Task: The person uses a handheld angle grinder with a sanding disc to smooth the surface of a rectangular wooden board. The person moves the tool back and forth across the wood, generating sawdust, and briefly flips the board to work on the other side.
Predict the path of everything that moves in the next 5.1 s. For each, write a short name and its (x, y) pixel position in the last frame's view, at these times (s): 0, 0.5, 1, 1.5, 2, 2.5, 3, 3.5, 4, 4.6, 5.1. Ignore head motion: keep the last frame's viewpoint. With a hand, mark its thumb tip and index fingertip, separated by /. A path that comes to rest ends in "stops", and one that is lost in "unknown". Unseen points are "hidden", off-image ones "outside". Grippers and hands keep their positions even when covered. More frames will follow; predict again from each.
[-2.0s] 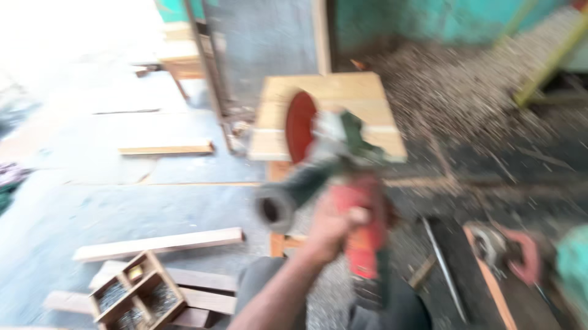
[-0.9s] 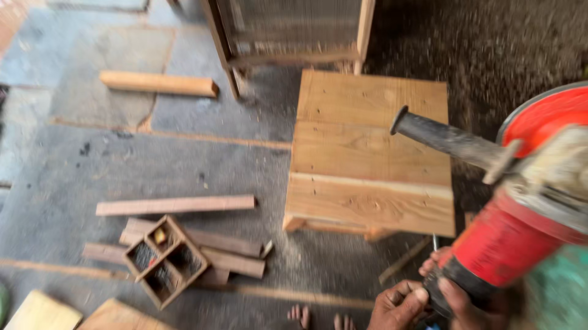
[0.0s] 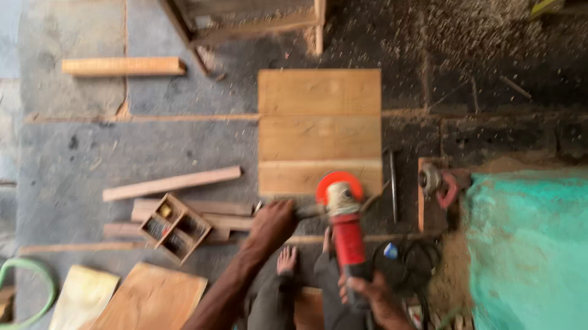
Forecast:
red angle grinder with sanding disc: (346, 227) (392, 232) (384, 226) (301, 215) (383, 217) (299, 200) (318, 210) (355, 213) (367, 217) (324, 209) (292, 205)
left hand: (296, 214)/(291, 211) (332, 220)/(331, 223) (327, 225)/(324, 227) (255, 215)/(252, 218) (327, 218)/(324, 221) (253, 207)/(252, 212) (270, 214)/(267, 217) (303, 219)/(300, 220) (314, 221)/(312, 222) (277, 212)/(275, 214) (248, 213)/(244, 212)
right hand: (352, 280)/(346, 277) (411, 277)/(400, 273) (400, 273)/(392, 266) (316, 260)/(314, 254) (401, 261)/(392, 258) (317, 243)/(315, 237) (331, 249)/(328, 244) (378, 255)/(367, 244) (388, 261)/(379, 254) (338, 255)/(332, 246) (308, 249)/(304, 243)

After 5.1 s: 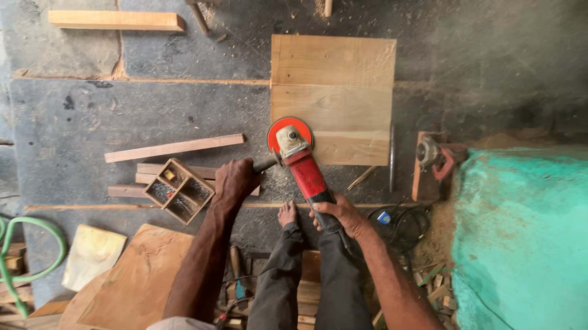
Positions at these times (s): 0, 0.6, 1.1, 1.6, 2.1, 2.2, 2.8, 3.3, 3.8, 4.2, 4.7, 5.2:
red angle grinder with sanding disc: (302, 165) (390, 170) (312, 169) (359, 179) (334, 180) (359, 186) (317, 172) (393, 172) (337, 163) (342, 169) (361, 178) (314, 183)
left hand: (259, 171)/(254, 171) (337, 174)/(334, 180) (269, 180)/(263, 181) (309, 178)/(306, 182) (283, 178)/(278, 184) (309, 182)/(305, 186) (270, 177)/(268, 178) (337, 168)/(333, 179) (288, 171)/(281, 177) (295, 175)/(293, 177) (310, 179)/(307, 185) (273, 197)/(269, 194)
right hand: (319, 205)/(313, 200) (408, 212)/(400, 210) (335, 207)/(330, 205) (350, 209)/(346, 212) (332, 208)/(329, 212) (344, 201)/(341, 205) (336, 209)/(331, 205) (408, 211)/(399, 209) (353, 200)/(349, 199) (359, 207)/(355, 203) (376, 215)/(369, 213) (336, 222)/(332, 214)

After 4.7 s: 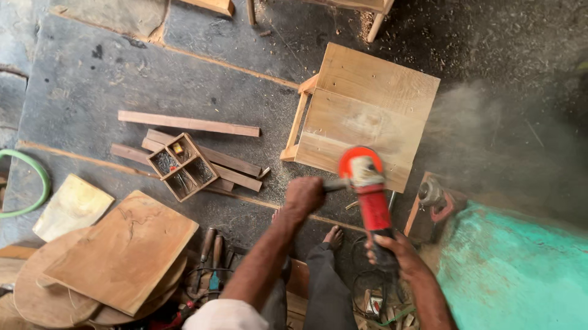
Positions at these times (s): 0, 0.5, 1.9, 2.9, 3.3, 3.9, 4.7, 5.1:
red angle grinder with sanding disc: (371, 197) (326, 191) (338, 197) (344, 201) (321, 172) (329, 188) (318, 193) (373, 213)
left hand: (321, 187)/(316, 191) (281, 194)/(277, 191) (292, 189)/(286, 193) (297, 183)/(292, 189) (276, 165)/(273, 166) (281, 180)/(281, 179) (274, 182)/(269, 188) (324, 196)/(319, 199)
right hand: (379, 236)/(371, 233) (341, 233)/(336, 225) (346, 236)/(339, 232) (348, 239)/(341, 233) (328, 212)/(324, 208) (338, 228)/(333, 217) (326, 235)/(322, 227) (377, 255)/(370, 250)

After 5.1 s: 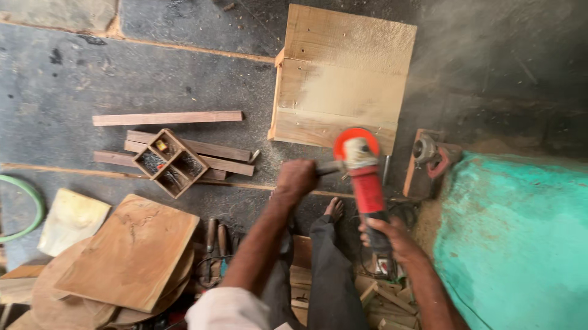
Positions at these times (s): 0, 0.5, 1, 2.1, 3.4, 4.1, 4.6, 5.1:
red angle grinder with sanding disc: (366, 180) (328, 172) (398, 171) (317, 167) (349, 161) (322, 157) (325, 149) (311, 146)
left hand: (315, 171)/(310, 174) (285, 169)/(279, 172) (343, 165)/(338, 170) (277, 170)/(269, 165) (302, 161)/(296, 165) (272, 158)/(269, 161) (275, 152)/(273, 151) (266, 149)/(264, 154)
right hand: (373, 221)/(367, 217) (346, 212)/(340, 204) (418, 210)/(406, 205) (338, 204)/(329, 197) (365, 199)/(358, 188) (337, 194)/(331, 183) (335, 186)/(330, 181) (326, 185)/(322, 180)

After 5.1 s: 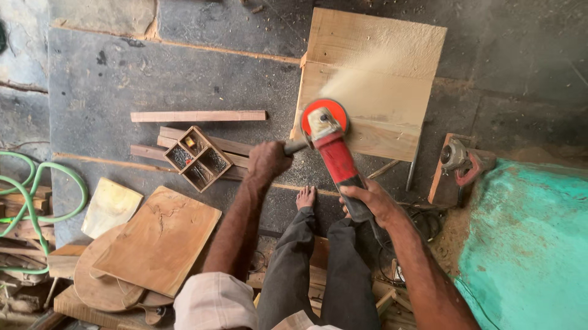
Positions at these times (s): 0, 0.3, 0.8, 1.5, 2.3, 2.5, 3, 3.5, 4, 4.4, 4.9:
red angle grinder with sanding disc: (332, 149) (339, 157) (356, 169) (334, 173) (328, 161) (380, 179) (359, 168) (400, 164) (378, 167) (396, 179) (364, 181)
left hand: (287, 151)/(285, 156) (290, 156)/(286, 161) (309, 166)/(300, 175) (287, 170)/(283, 180) (284, 165)/(283, 166) (330, 172)/(330, 173) (315, 172)/(310, 170) (354, 169)/(348, 174) (328, 174)/(325, 176) (344, 174)/(340, 179) (316, 177)/(312, 180)
right hand: (345, 190)/(342, 184) (349, 196)/(345, 192) (364, 211)/(359, 205) (345, 214)/(342, 206) (343, 205)/(340, 200) (391, 222)/(386, 215) (377, 209)/(371, 206) (389, 187)/(385, 188) (391, 202)/(385, 207) (408, 218)/(399, 215) (376, 219)/(368, 212)

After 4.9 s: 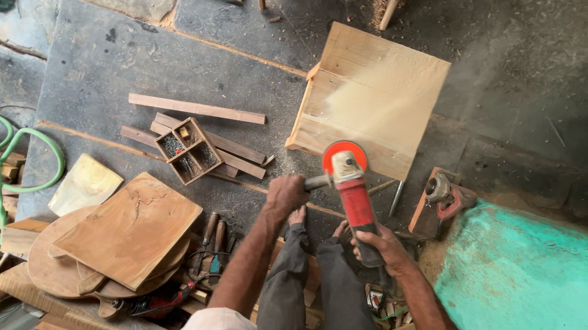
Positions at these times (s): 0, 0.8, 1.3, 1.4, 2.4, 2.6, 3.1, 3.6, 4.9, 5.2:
red angle grinder with sanding disc: (353, 193) (320, 163) (359, 188) (335, 169) (329, 156) (363, 173) (376, 172) (408, 191) (355, 188) (411, 211)
left hand: (306, 183)/(302, 187) (275, 163)/(272, 164) (310, 179)/(306, 179) (289, 164)/(284, 165) (289, 155)/(283, 154) (315, 166)/(309, 172) (330, 169)/(321, 169) (357, 170)/(349, 180) (310, 180)/(304, 181) (359, 192)/(354, 195)
right hand: (360, 231)/(353, 224) (329, 205)/(327, 199) (364, 225)/(357, 219) (342, 208)/(338, 204) (345, 196)/(338, 191) (381, 215)/(370, 207) (392, 212)/(380, 208) (417, 231)/(404, 226) (373, 232)/(365, 223) (419, 251)/(408, 245)

